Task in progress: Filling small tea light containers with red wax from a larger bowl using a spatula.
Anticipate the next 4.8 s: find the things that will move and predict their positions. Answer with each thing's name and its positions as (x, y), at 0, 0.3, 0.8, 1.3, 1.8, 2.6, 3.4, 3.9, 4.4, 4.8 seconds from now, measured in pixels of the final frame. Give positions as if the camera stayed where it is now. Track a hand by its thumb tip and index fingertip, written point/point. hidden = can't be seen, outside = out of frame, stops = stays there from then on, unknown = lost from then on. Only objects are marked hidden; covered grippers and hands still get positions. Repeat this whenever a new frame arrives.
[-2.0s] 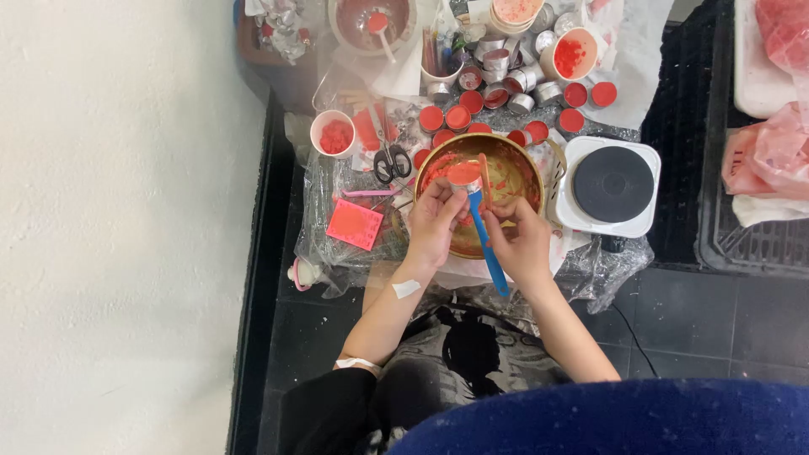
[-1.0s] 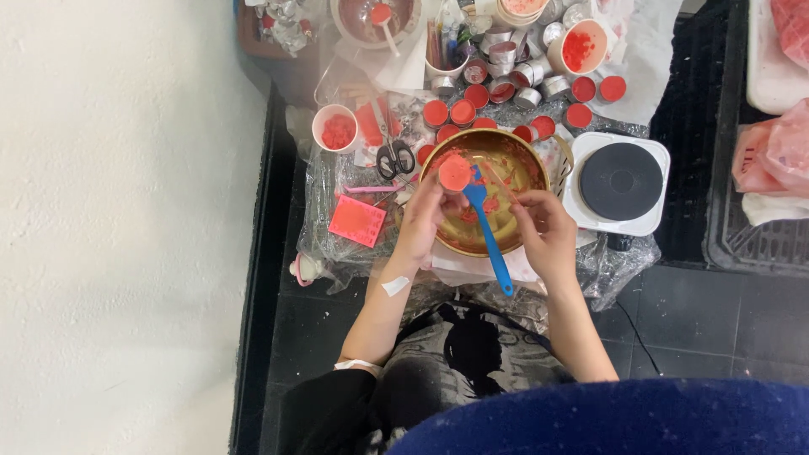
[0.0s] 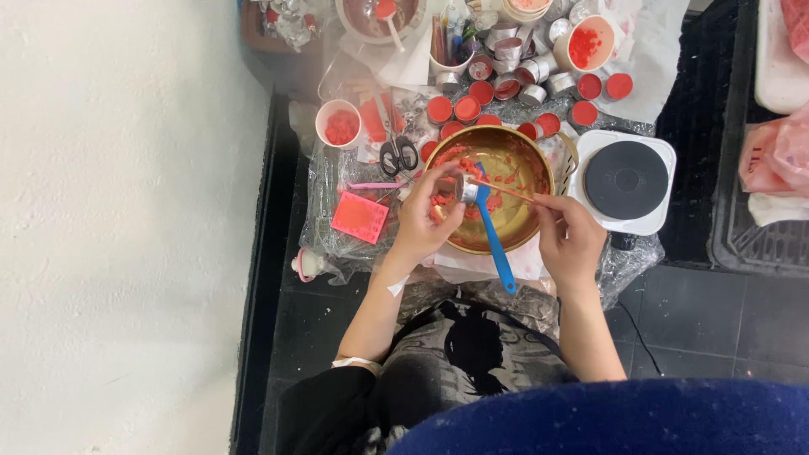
metal tea light cup with red wax: (466, 190) (467, 192) (458, 184) (462, 181) (472, 180) (465, 171) (465, 171) (465, 172) (481, 188) (483, 188)
wooden craft stick: (503, 190) (519, 169) (516, 177) (509, 177) (496, 185) (497, 199) (484, 203) (512, 185) (517, 174) (505, 177)
left hand: (461, 207)/(452, 164) (462, 212)/(458, 171) (443, 198)/(453, 167) (450, 195)/(458, 171) (472, 202)/(461, 178) (456, 188)/(462, 172) (455, 186)/(464, 165) (461, 190)/(458, 163) (481, 210)/(473, 173) (481, 210)/(474, 172)
right hand: (542, 204)/(541, 197) (549, 192)/(549, 184) (537, 202)/(536, 195) (521, 211)/(525, 204) (498, 223)/(501, 215) (504, 225)/(507, 216) (500, 231)/(502, 223) (528, 215)/(529, 205) (539, 197)/(541, 188) (531, 195)/(532, 187)

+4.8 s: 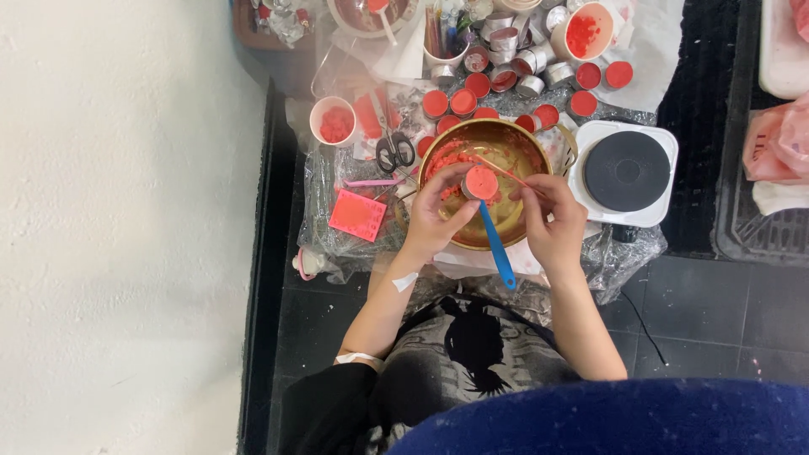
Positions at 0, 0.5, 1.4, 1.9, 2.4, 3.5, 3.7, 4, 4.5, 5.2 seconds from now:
wooden craft stick: (501, 171) (497, 172) (495, 189) (497, 193) (502, 177) (493, 180) (494, 183) (499, 188) (493, 181) (492, 194)
left hand: (478, 205)/(470, 166) (474, 205)/(468, 168) (474, 199)/(468, 163) (471, 193)/(463, 159) (468, 202)/(469, 167) (460, 196)/(463, 170) (459, 195)/(462, 168) (458, 195)/(461, 167) (466, 199)/(465, 166) (469, 193)/(461, 171)
right hand: (528, 189)/(528, 181) (526, 192)/(524, 183) (521, 202)/(518, 195) (524, 207)/(522, 201) (530, 197)/(531, 190) (527, 197)/(525, 194) (527, 201)/(525, 195) (531, 204)/(532, 199) (527, 201)/(527, 196) (511, 222)/(513, 217)

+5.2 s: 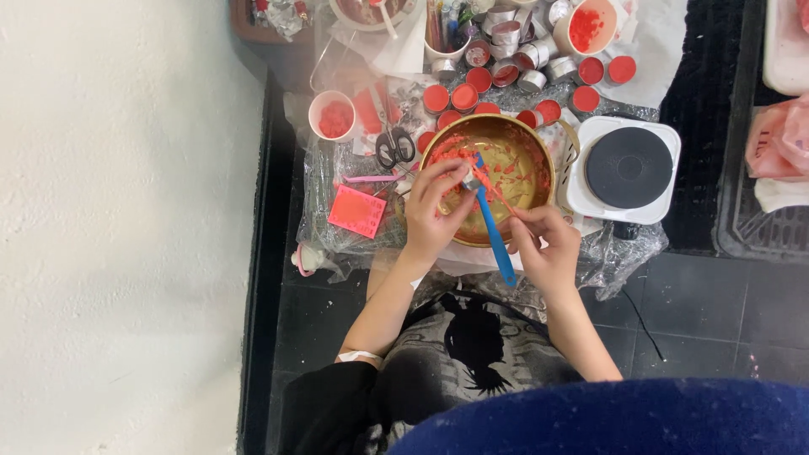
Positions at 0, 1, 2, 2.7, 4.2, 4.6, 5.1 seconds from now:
metal tea light cup with red wax: (470, 177) (474, 178) (473, 179) (437, 169) (482, 185) (486, 185) (468, 172)
wooden craft stick: (494, 192) (488, 179) (494, 198) (508, 177) (498, 183) stops
blue silicone spatula: (492, 226) (492, 226) (492, 226) (492, 226) (588, 201) (593, 204) (603, 199)
left hand: (472, 191)/(464, 168) (473, 203)/(461, 164) (468, 201)/(463, 166) (423, 181)/(430, 153) (485, 203)/(475, 171) (488, 202)/(478, 171) (467, 189)/(457, 157)
right hand: (514, 220)/(515, 215) (509, 208)/(515, 209) (521, 215)/(529, 215) (523, 199)/(526, 187) (611, 204)/(598, 195) (620, 206)/(604, 199) (641, 207)/(626, 199)

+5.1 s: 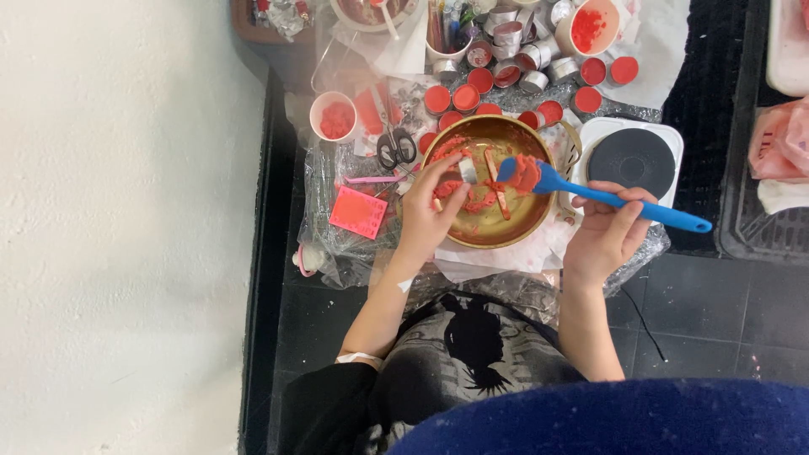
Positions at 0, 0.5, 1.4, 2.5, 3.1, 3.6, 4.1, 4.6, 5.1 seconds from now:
metal tea light cup with red wax: (466, 171) (465, 181) (468, 183) (467, 191) (467, 195) (465, 187) (472, 185) (471, 181) (465, 179)
blue silicone spatula: (602, 197) (569, 204) (565, 198) (585, 217) (553, 207) (597, 205) (564, 225) (574, 239) (582, 245)
left hand: (466, 188)/(456, 156) (448, 187)/(464, 165) (445, 186)/(463, 169) (445, 186)/(468, 177) (443, 186)/(467, 178) (440, 181)/(466, 177) (464, 200)/(466, 167) (463, 200)/(462, 164) (453, 194)/(456, 163)
right hand: (640, 206)/(625, 197) (618, 215)/(592, 216) (617, 206)/(593, 209) (638, 216)/(607, 227) (605, 214)/(581, 219) (649, 215)/(624, 221) (615, 259)/(576, 229) (619, 278)/(576, 244) (636, 264)/(586, 249)

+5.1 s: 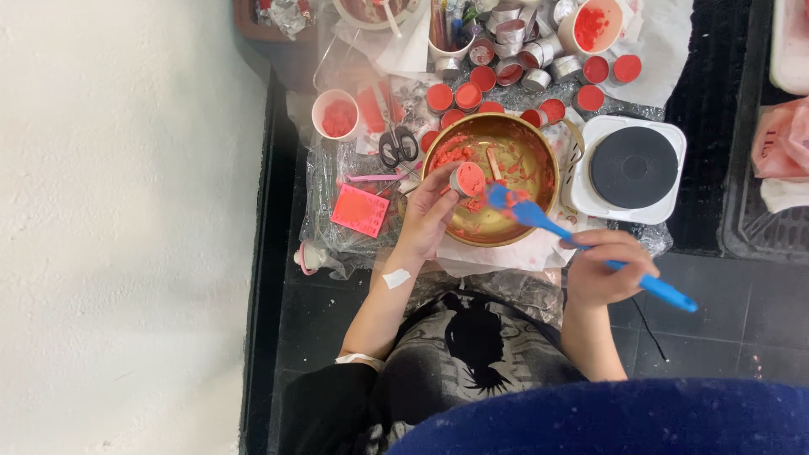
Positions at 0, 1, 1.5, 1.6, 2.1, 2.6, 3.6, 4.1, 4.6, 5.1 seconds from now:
metal tea light cup with red wax: (468, 179) (485, 189) (482, 185) (480, 187) (482, 187) (479, 186) (465, 170) (470, 175) (471, 173) (479, 175)
blue silicone spatula: (585, 246) (554, 180) (576, 191) (565, 194) (589, 186) (579, 192) (538, 243) (542, 228) (553, 239) (562, 225)
left hand: (455, 195)/(458, 164) (459, 188)/(481, 174) (457, 186)/(477, 170) (457, 186)/(479, 171) (458, 188)/(478, 173) (456, 190)/(472, 169) (453, 184)/(455, 160) (461, 187)/(467, 162) (456, 185)/(466, 164) (460, 180)/(472, 159)
right hand: (640, 266)/(589, 251) (600, 183)/(576, 181) (629, 198)/(604, 195) (615, 196)/(591, 194) (633, 187)/(611, 187) (619, 190)/(598, 191) (554, 260)/(542, 252) (568, 248)/(545, 233) (577, 254)/(553, 247) (589, 246)/(566, 230)

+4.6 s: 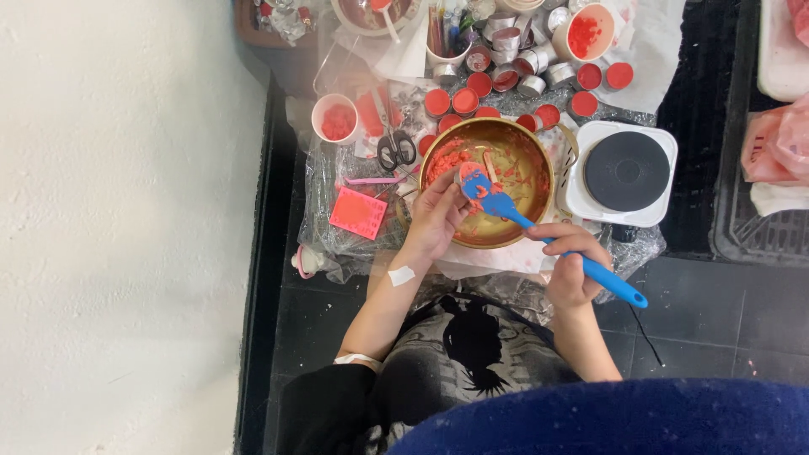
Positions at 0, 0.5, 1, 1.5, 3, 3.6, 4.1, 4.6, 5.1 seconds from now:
metal tea light cup with red wax: (469, 176) (477, 178) (473, 173) (480, 179) (465, 180) (451, 178) (468, 179) (465, 176) (458, 174)
blue silicone spatula: (550, 240) (559, 226) (562, 242) (594, 217) (524, 211) (481, 227) (483, 234) stops
left hand: (454, 187)/(463, 166) (458, 183)/(469, 162) (457, 184)/(466, 163) (466, 190)/(471, 161) (444, 182)/(459, 158) (427, 175)/(448, 164) (458, 189)/(462, 166) (460, 190)/(456, 169) (458, 193)/(446, 164)
right hand: (574, 255)/(551, 248) (586, 247)/(563, 231) (587, 254)/(564, 248) (641, 224)/(616, 218) (523, 220)/(522, 215) (498, 239)/(485, 231) (488, 201)/(487, 171) (489, 209)/(482, 181) (499, 209)/(499, 203)

